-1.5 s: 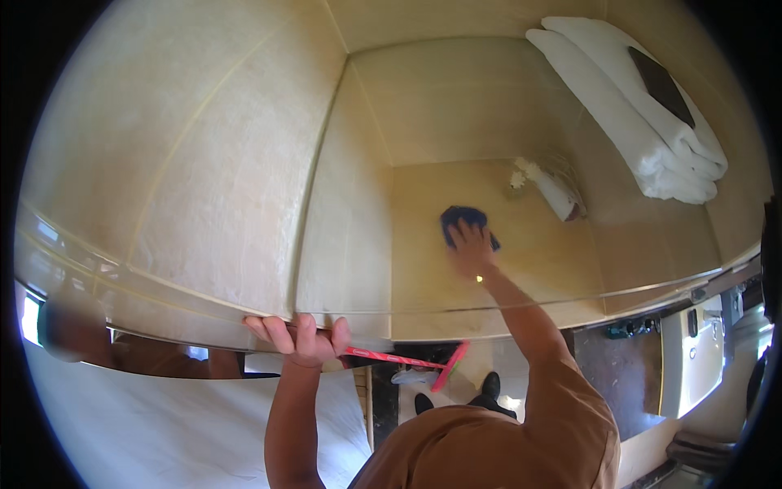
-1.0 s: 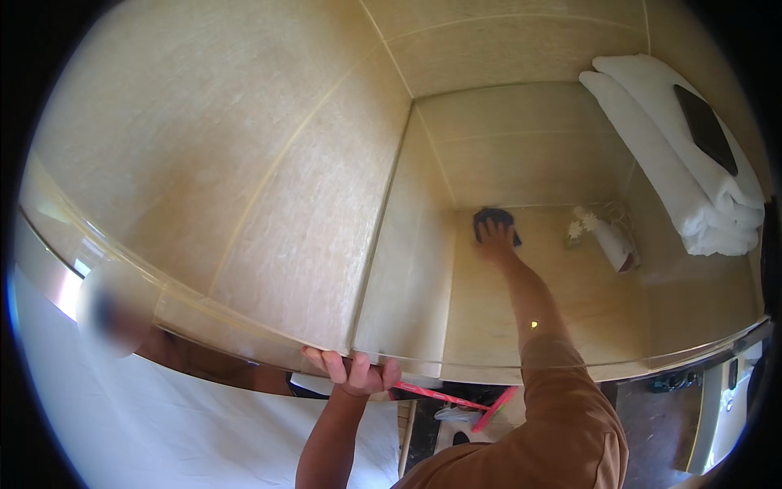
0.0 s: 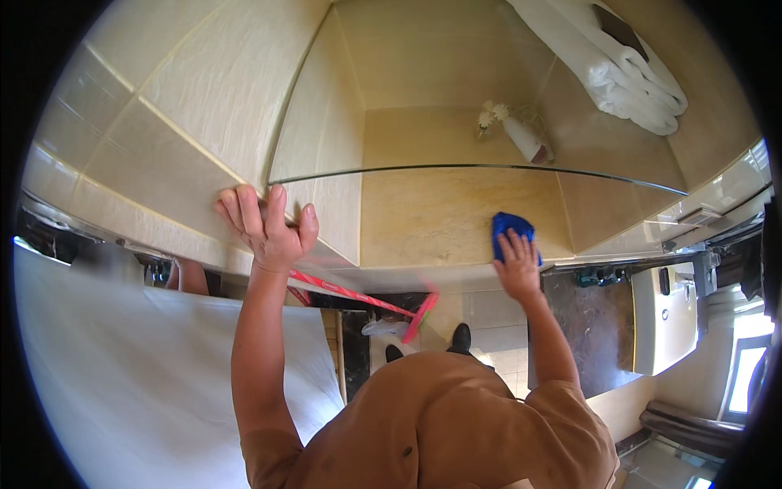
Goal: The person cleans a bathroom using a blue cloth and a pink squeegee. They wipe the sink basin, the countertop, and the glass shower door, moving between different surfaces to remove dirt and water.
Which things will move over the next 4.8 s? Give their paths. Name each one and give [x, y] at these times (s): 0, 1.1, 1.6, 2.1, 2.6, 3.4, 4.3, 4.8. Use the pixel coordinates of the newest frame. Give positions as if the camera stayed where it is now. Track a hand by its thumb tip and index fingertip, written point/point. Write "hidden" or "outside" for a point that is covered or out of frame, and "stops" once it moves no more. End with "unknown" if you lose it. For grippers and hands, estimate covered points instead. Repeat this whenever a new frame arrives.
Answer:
blue cleaning cloth: [512, 232] [512, 238] [527, 283] [446, 301] [273, 204] [273, 179] [291, 236] [187, 137]
pink long-handled squeegee: [367, 300] [367, 300] [367, 300] [367, 300] [367, 300] [352, 295] [354, 309] [349, 296]
left hand: [306, 206]/[278, 185] [315, 201]/[293, 175] [336, 237]/[315, 208] [338, 290]/[323, 285] [346, 293]/[326, 277] [333, 266]/[327, 264] [345, 292]/[342, 293] [347, 278]/[322, 265]
right hand: [495, 262]/[502, 235] [511, 262]/[506, 240] [535, 281]/[534, 276] [461, 299]/[452, 286] [302, 237]/[272, 219] [297, 220]/[267, 199] [321, 253]/[295, 244] [224, 197]/[179, 168]

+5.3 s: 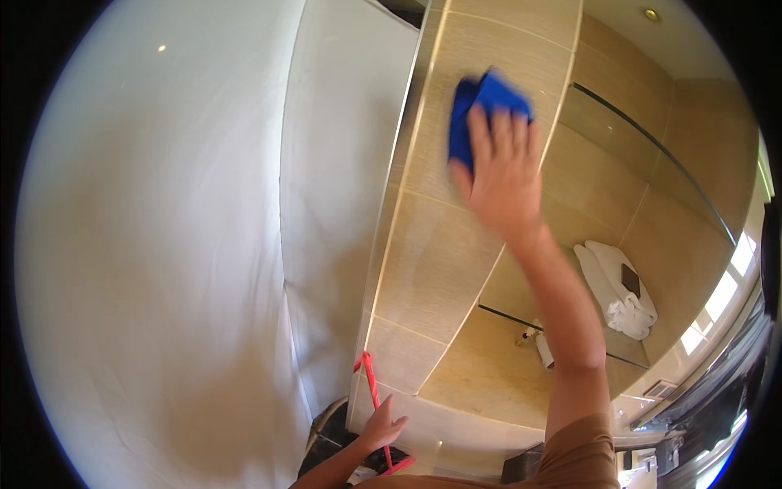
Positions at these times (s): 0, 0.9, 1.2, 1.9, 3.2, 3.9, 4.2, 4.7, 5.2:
blue cleaning cloth: [487, 110] [484, 59] [446, 132] [502, 189] [389, 295] [396, 136] [430, 52] [370, 326] [388, 394]
left hand: [405, 419]/[388, 396] [410, 428]/[405, 409] [409, 430]/[405, 414] [387, 442]/[388, 428] [367, 454]/[365, 448] [358, 441]/[358, 436] [356, 442]/[358, 437] [386, 436]/[386, 432] [377, 442]/[377, 432]
right hand: [451, 173]/[472, 126] [455, 103]/[466, 57] [424, 185]/[424, 141] [502, 193]/[516, 150] [375, 333]/[379, 302] [352, 169]/[395, 127] [374, 73]/[429, 46] [353, 343]/[370, 320] [409, 381]/[385, 380]

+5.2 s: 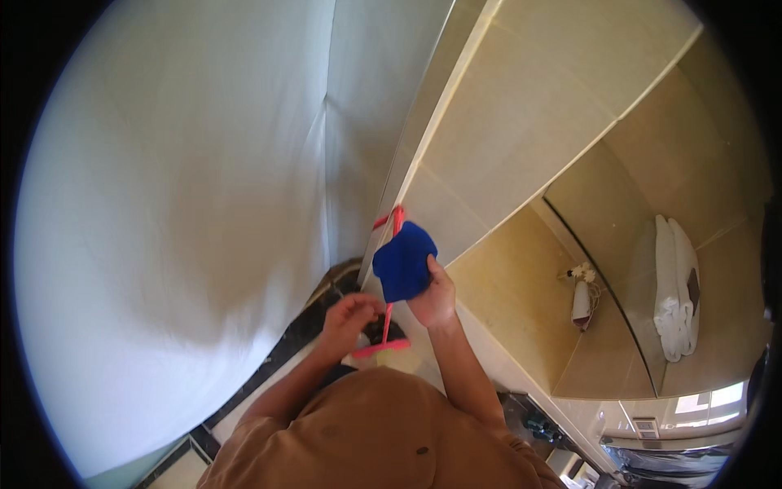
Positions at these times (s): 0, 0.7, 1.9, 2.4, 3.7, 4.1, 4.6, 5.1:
blue cleaning cloth: [403, 260] [332, 236] outside [400, 60] hidden hidden hidden [449, 49]
left hand: [368, 310]/[375, 300] [339, 247]/[344, 232] outside [434, 83]/[420, 67] unknown
right hand: [431, 255]/[406, 245] [416, 332]/[413, 319] [404, 346]/[406, 338] [399, 336]/[400, 329] [368, 267]/[370, 262] [373, 266]/[374, 262] [378, 283]/[377, 278] [409, 355]/[407, 349]

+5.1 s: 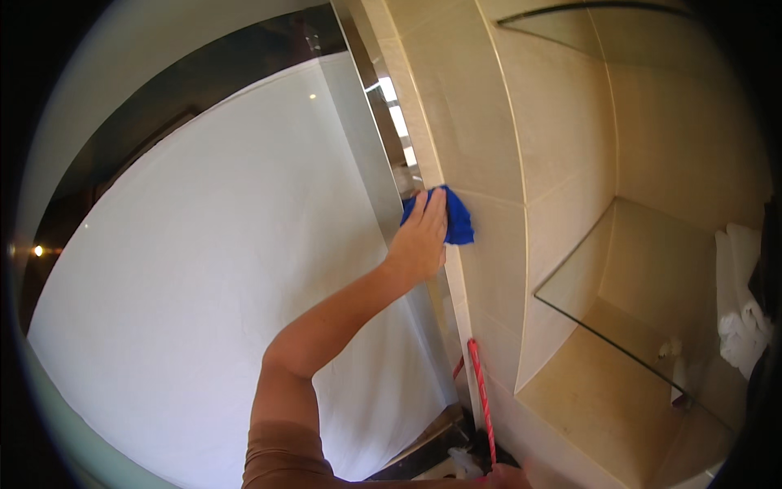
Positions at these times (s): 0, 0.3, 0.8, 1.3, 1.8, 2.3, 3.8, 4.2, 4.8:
blue cleaning cloth: [445, 215] [457, 326] [477, 411] [460, 452] [414, 452] [402, 455] [434, 462] [469, 474] [429, 480]
pink long-handled squeegee: [485, 403] [485, 403] [485, 403] [485, 403] [487, 404] [491, 416] [515, 425] stops
left hand: [442, 248]/[441, 207] [447, 338]/[457, 316] [463, 413]/[467, 407] [458, 444]/[464, 450] [410, 442]/[417, 449] [399, 446]/[404, 455] [433, 473]/[432, 470] outside/[460, 473] [419, 471]/[424, 471]
right hand: [487, 466]/[489, 463] [500, 486]/[503, 485] outside/[516, 488] [485, 453]/[484, 448] [479, 392]/[490, 384] [489, 401]/[498, 402] [437, 477]/[437, 473] [483, 473]/[470, 466] [449, 478]/[440, 477]

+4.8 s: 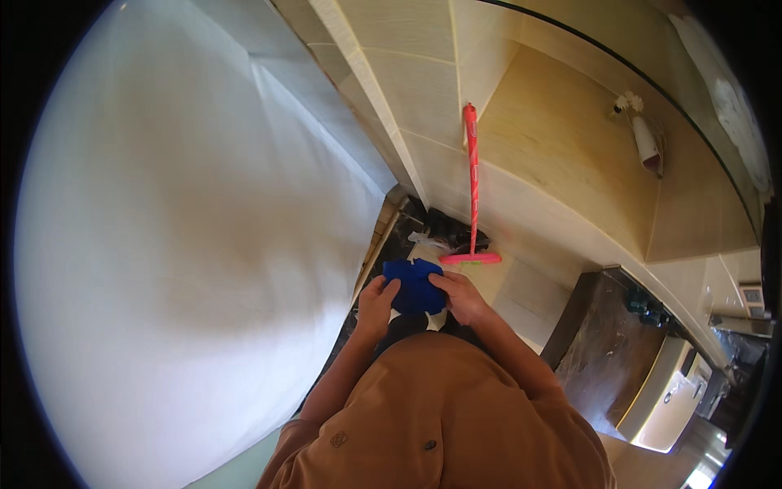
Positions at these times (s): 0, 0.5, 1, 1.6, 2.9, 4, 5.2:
blue cleaning cloth: [413, 286] [389, 289] [330, 51] [378, 132] [394, 161] [412, 124] [417, 190]
left hand: [397, 281]/[401, 277] [372, 276]/[371, 263] [339, 291]/[345, 287] [345, 304]/[351, 303] [372, 312]/[379, 311] [357, 329]/[361, 330] [410, 206]/[402, 194]
right hand: [434, 275]/[423, 277] [393, 283]/[386, 282] [337, 89]/[336, 56] [388, 167]/[373, 148] [410, 183]/[395, 173] [395, 145]/[400, 144] [405, 198]/[403, 201]

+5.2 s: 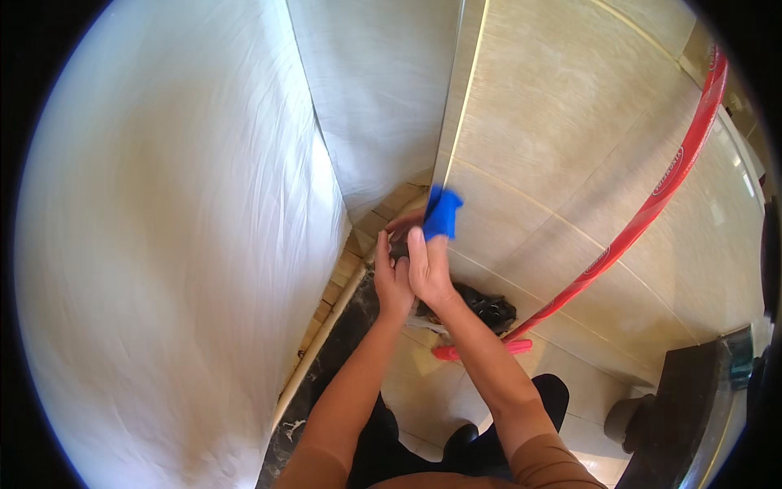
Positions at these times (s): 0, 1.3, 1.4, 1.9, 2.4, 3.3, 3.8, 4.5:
blue cleaning cloth: [442, 213] [388, 205] [396, 157] outside [508, 203] [587, 69] [493, 15] [558, 198]
left hand: [403, 257]/[387, 231] [362, 253]/[344, 237] [366, 249]/[346, 231] [426, 258]/[402, 221] [442, 264]/[421, 219] [445, 267]/[417, 221] [418, 269]/[410, 223] [405, 266]/[417, 224]
right hand: [415, 227]/[404, 236] [397, 245]/[381, 220] [402, 205]/[378, 173] [525, 26]/outside [505, 237]/[496, 215] [570, 103]/[575, 53] [448, 61]/[460, 22] [520, 218]/[529, 199]

